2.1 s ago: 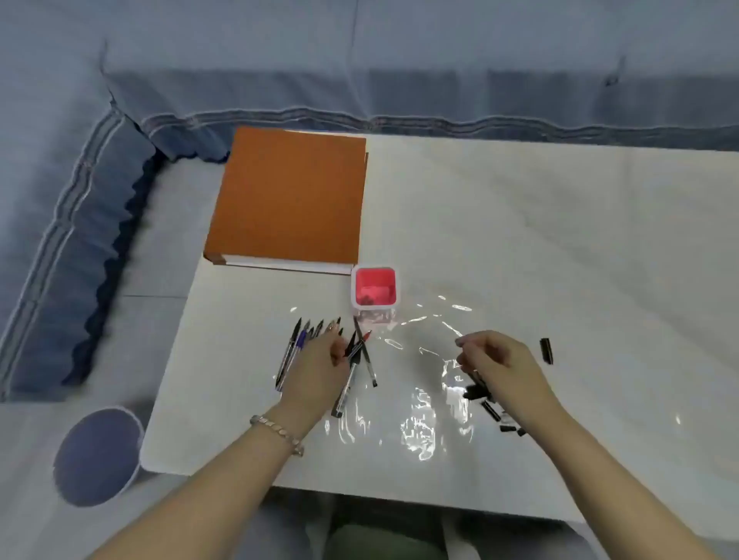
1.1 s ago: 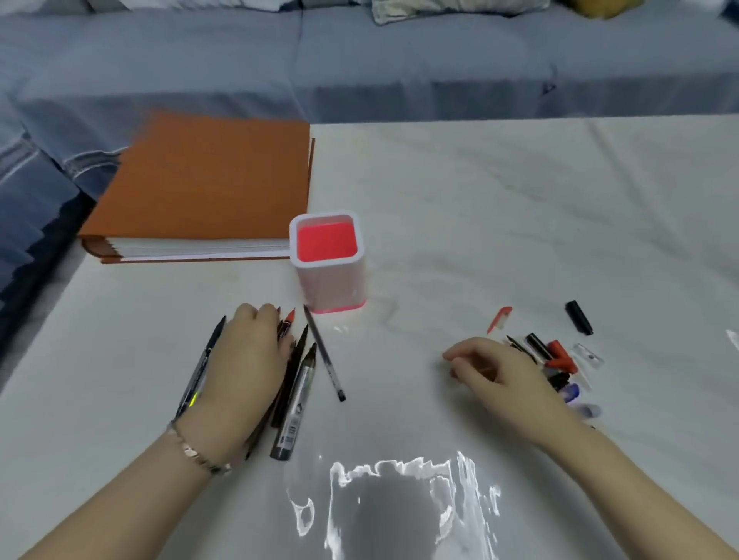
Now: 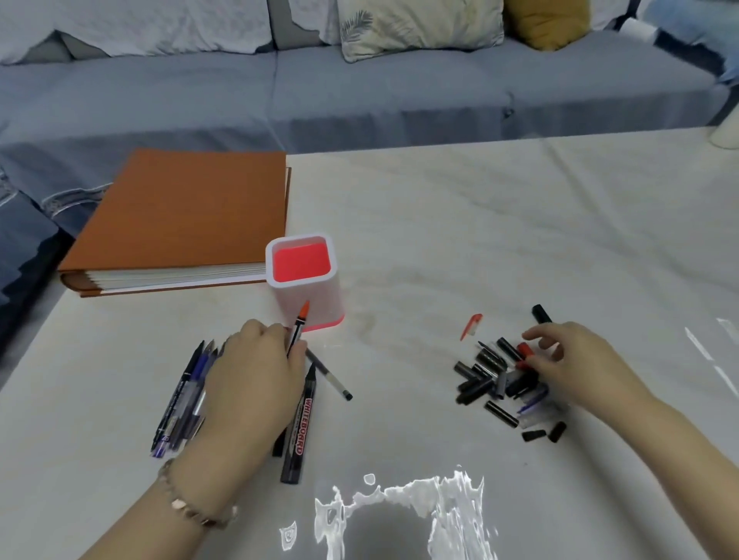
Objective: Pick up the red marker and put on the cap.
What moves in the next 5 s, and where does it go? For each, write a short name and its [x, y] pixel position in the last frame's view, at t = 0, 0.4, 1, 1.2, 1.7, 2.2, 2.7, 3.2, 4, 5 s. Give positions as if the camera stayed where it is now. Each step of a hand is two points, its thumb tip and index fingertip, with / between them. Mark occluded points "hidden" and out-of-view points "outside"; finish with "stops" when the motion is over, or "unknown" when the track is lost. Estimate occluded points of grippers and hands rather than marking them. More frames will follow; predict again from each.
red double-ended marker: [293, 338] [348, 335] [330, 350] [344, 362] [363, 378] [392, 370] [435, 355] [374, 348] [365, 356] [369, 380]
small red marker cap: [525, 350] [526, 356] [425, 346] [433, 326] [438, 336] [436, 353] [460, 346] [335, 300] hidden [308, 396]
large red marker cap: [525, 364] hidden hidden hidden hidden hidden hidden [532, 360] [467, 331] [431, 369]
left hand: [301, 330]/[288, 346] [341, 306]/[356, 311] [341, 329]/[353, 319] [370, 359]/[390, 354] [389, 381]/[413, 375] [411, 373]/[419, 364] [436, 362]/[447, 340] [370, 327]/[376, 339] [342, 370]/[356, 359] [357, 383]/[372, 383]
right hand: [522, 354]/[517, 341] [519, 353]/[514, 355] [421, 341]/[424, 329] [439, 317]/[441, 307] [443, 331]/[444, 317] [437, 351]/[434, 345] [459, 336]/[451, 345] [528, 337]/[526, 340] [454, 327]/[441, 324] [425, 374]/[398, 368]

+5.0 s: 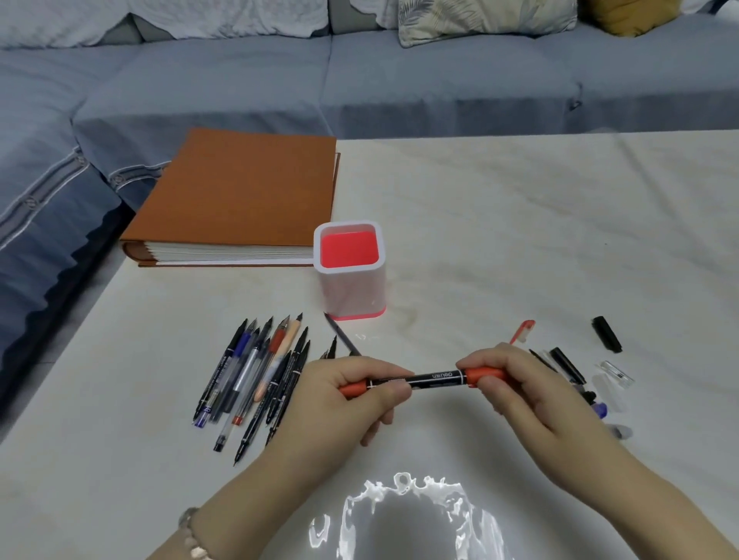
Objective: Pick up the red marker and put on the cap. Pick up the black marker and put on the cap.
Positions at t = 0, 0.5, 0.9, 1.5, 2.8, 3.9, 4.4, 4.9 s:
red double-ended marker: [423, 381] [423, 415] [461, 351] [446, 318] stops
small red marker cap: [353, 389] [376, 411] [418, 335] [409, 303] stops
large red marker cap: [487, 376] [472, 425] hidden hidden [485, 338] stops
clear-barrel gel pen: [345, 339] [345, 339] [345, 339] [366, 361] [488, 361] [444, 381] [424, 396] [430, 394]
clear pen cap: hidden hidden hidden hidden hidden [519, 389] [485, 471] [526, 397]
slim black pen cap: [552, 431] [552, 431] [552, 431] [552, 431] [552, 431] [552, 431] [502, 547] [478, 417]
left hand: [401, 380]/[420, 383] [426, 411]/[439, 392] [394, 346]/[376, 342] [370, 358]/[357, 351] [440, 368]/[456, 377] [420, 389]/[431, 401] [404, 395]/[418, 406] [411, 394]/[425, 404]
right hand: [481, 381]/[450, 371] [451, 432]/[433, 418] [491, 362]/[475, 364] [475, 314]/[472, 302] [534, 387]/[531, 364] [516, 405]/[523, 416] [483, 487]/[491, 496] [521, 412]/[521, 424]

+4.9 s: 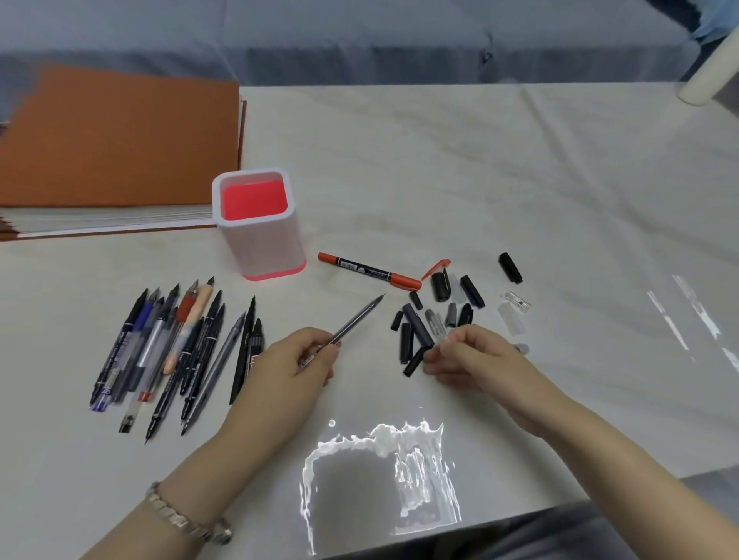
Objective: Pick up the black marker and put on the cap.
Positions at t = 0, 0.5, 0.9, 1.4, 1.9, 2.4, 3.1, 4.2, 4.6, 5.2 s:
clear-barrel gel pen: [341, 333] [338, 331] [338, 329] [347, 333] [353, 334] [380, 273] [356, 272] stops
clear pen cap: [436, 327] [415, 310] [423, 295] [409, 308] [393, 318] [392, 302] [391, 289] stops
black whiteboard marker: [256, 344] [256, 344] [256, 344] [256, 344] [256, 344] [247, 382] [308, 310] [305, 345] [308, 351] [310, 342]
thick black marker cap: [440, 285] [440, 285] [440, 285] [440, 285] [440, 285] [440, 285] [440, 285] [393, 299] [367, 325] [359, 335]
left hand: [332, 342]/[345, 348] [331, 345]/[346, 332] [328, 344]/[347, 334] [341, 343]/[362, 332] [350, 345]/[358, 355] [264, 337]/[253, 329] [322, 302]/[324, 292] [335, 349]/[336, 329] [340, 354]/[344, 303] [287, 338]/[289, 345]
right hand: [436, 343]/[435, 354] [424, 326]/[436, 325] [431, 301]/[434, 294] [417, 304]/[418, 298] [401, 331]/[389, 307] [415, 286]/[406, 286] [473, 317]/[471, 317] [392, 290]/[376, 296] [373, 337]/[343, 317] [339, 338]/[332, 340]

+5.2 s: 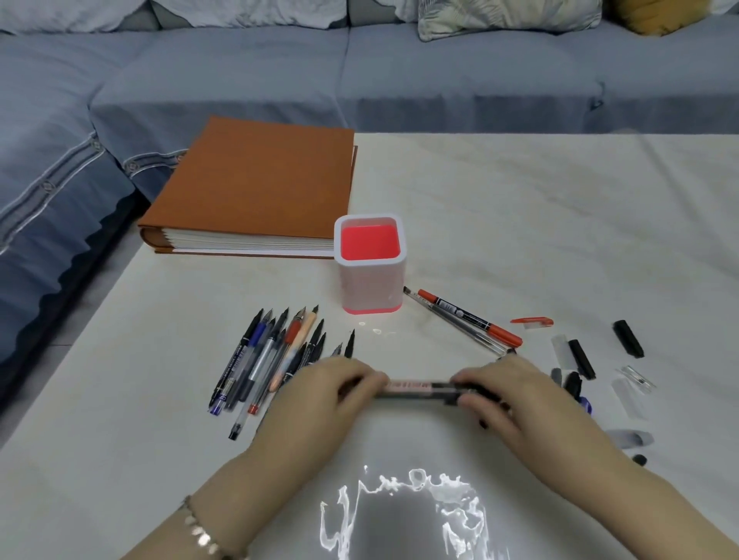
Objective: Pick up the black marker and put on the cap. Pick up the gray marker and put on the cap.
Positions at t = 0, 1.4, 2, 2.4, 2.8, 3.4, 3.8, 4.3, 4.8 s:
black whiteboard marker: [416, 390] [419, 339] stops
thick black marker cap: [468, 393] [458, 362] stops
black fine-tip pen: [350, 344] [407, 380] [420, 386] [423, 388] [417, 397] [424, 405] [429, 404] [445, 406] [460, 325]
slim black pen cap: [495, 416] [495, 416] [523, 400] [534, 393] [501, 386] [491, 381] [487, 385] [479, 400] [507, 333]
gray double-ended marker: [336, 352] [336, 352] [336, 352] [336, 352] [336, 352] [336, 352] [336, 352] [336, 352] [324, 369]
left hand: [391, 381]/[390, 388] [396, 378]/[411, 371] [414, 383]/[431, 380] [419, 388]/[440, 395] [413, 399]/[435, 404] [419, 409]/[445, 415] [430, 411]/[445, 410] [444, 408]/[440, 415] [326, 380]/[329, 367]
right hand: [447, 392]/[435, 391] [501, 387]/[493, 365] [512, 400]/[504, 403] [531, 400]/[519, 375] [495, 387]/[492, 383] [491, 375]/[482, 376] [483, 377]/[475, 380] [488, 414]/[464, 396] [504, 334]/[497, 329]

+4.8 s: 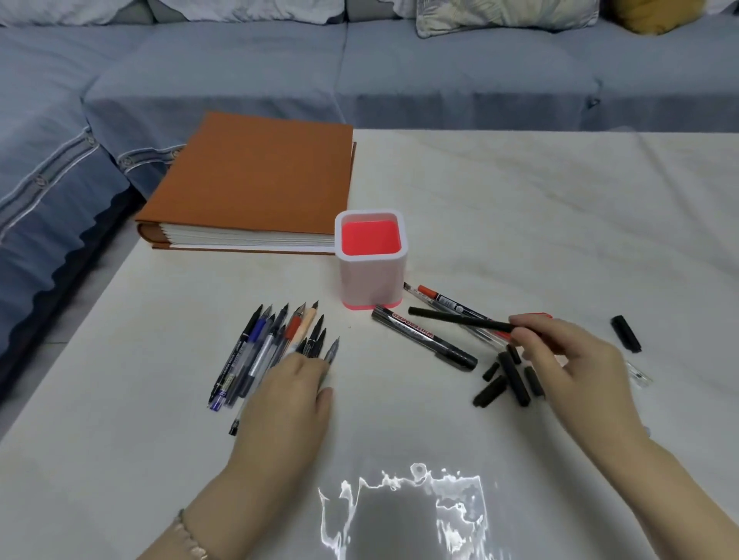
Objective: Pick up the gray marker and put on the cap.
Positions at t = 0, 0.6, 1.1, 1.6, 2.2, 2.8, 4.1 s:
black fine-tip pen: [462, 320] [438, 333] stops
slim black pen cap: [508, 328] [484, 357] stops
gray double-ended marker: [326, 365] [386, 368] [419, 378] [432, 382] [459, 385] [461, 384] [380, 346]
small gray marker cap: hidden [537, 381] [538, 379] [531, 348] [513, 347] [498, 361] [475, 366]
left hand: [327, 376]/[330, 363] [385, 370]/[393, 380] [415, 385]/[436, 375] [435, 387]/[451, 373] [448, 402]/[474, 387] [450, 399]/[480, 392] [359, 326]/[369, 319]
right hand: [506, 329]/[498, 324] [578, 388]/[560, 386] [539, 373]/[530, 361] [537, 336]/[526, 328] [517, 336]/[505, 327] [496, 355]/[490, 346] [484, 370]/[478, 357]

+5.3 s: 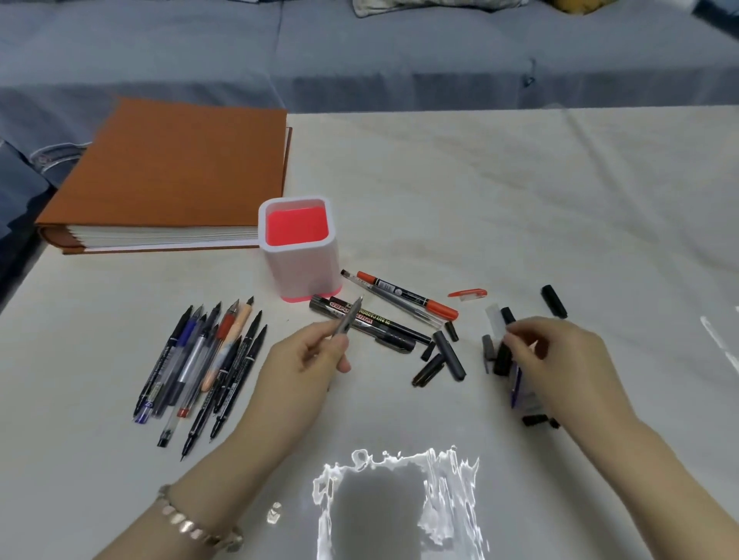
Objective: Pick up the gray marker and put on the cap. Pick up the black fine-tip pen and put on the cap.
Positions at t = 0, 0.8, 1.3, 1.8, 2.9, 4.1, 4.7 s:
gray double-ended marker: [339, 333] [351, 367] [359, 376] [373, 384] [386, 305] [382, 313] [382, 313]
gray marker cap with clip: [488, 350] [469, 316] [407, 355] [409, 375] [428, 317] [423, 327] [423, 327]
black double-ended marker: [239, 382] [239, 382] [239, 382] [239, 382] [261, 367] [365, 372] [373, 386]
black marker cap with clip: [428, 371] [428, 371] [428, 371] [428, 371] [428, 371] [420, 347] [415, 374]
left hand: [342, 333]/[361, 326] [358, 375]/[365, 356] [372, 382]/[381, 384] [381, 385]/[382, 372] [251, 376]/[250, 383] [371, 363]/[383, 368] [391, 377]/[395, 397]
right hand: [510, 336]/[501, 339] [452, 316]/[449, 301] [416, 349]/[407, 338] [427, 374]/[408, 373] [443, 316]/[433, 303] [442, 342]/[439, 331] [419, 369]/[405, 365]

